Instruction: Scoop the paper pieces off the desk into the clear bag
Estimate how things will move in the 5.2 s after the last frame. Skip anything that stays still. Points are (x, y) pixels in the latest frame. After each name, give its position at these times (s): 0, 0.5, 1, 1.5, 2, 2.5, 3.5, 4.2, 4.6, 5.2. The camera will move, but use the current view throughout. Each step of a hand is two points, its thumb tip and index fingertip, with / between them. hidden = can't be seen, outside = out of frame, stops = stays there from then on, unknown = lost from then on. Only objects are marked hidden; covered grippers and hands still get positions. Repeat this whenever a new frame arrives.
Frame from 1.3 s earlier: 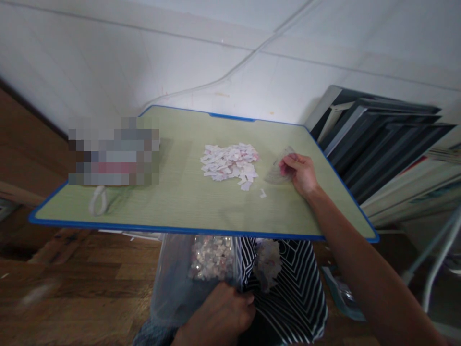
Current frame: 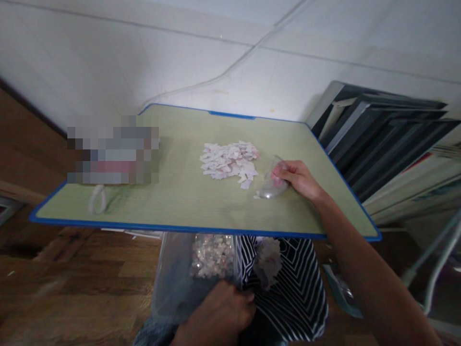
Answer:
clear plastic protractor: (273, 180) (286, 201) (290, 203) (294, 206) (282, 172) (274, 180) (270, 187) (235, 210) (266, 190) (277, 185)
small narrow paper scrap: (257, 196) (281, 225) (289, 233) (294, 235) hidden hidden hidden hidden hidden hidden
right hand: (270, 172)/(276, 181) (274, 190)/(283, 198) (280, 195)/(287, 203) (284, 198)/(292, 206) (279, 166)/(280, 171) (273, 171)/(273, 176) (268, 181)/(274, 193) (236, 203)/(245, 216) (268, 182)/(270, 197) (279, 176)/(276, 187)

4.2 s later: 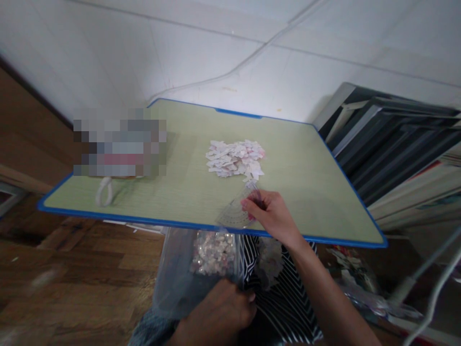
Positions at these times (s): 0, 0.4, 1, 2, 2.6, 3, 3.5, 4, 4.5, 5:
clear plastic protractor: (240, 209) (272, 190) (282, 186) (285, 191) (301, 213) (309, 215) (292, 197) (291, 198) (295, 197) (303, 203)
squarish white paper scrap: (251, 185) (251, 185) (251, 185) (254, 195) (263, 202) (263, 202) (263, 202) (261, 203) (265, 200) (274, 213)
small white paper scrap: hidden hidden hidden (259, 194) (278, 231) hidden hidden hidden hidden hidden
right hand: (241, 202)/(249, 215) (274, 182)/(276, 197) (285, 177)/(281, 188) (287, 182)/(290, 193) (296, 204)/(304, 214) (306, 203)/(312, 214) (296, 189)/(296, 200) (295, 189)/(295, 201) (298, 189)/(299, 203) (305, 194)/(309, 207)

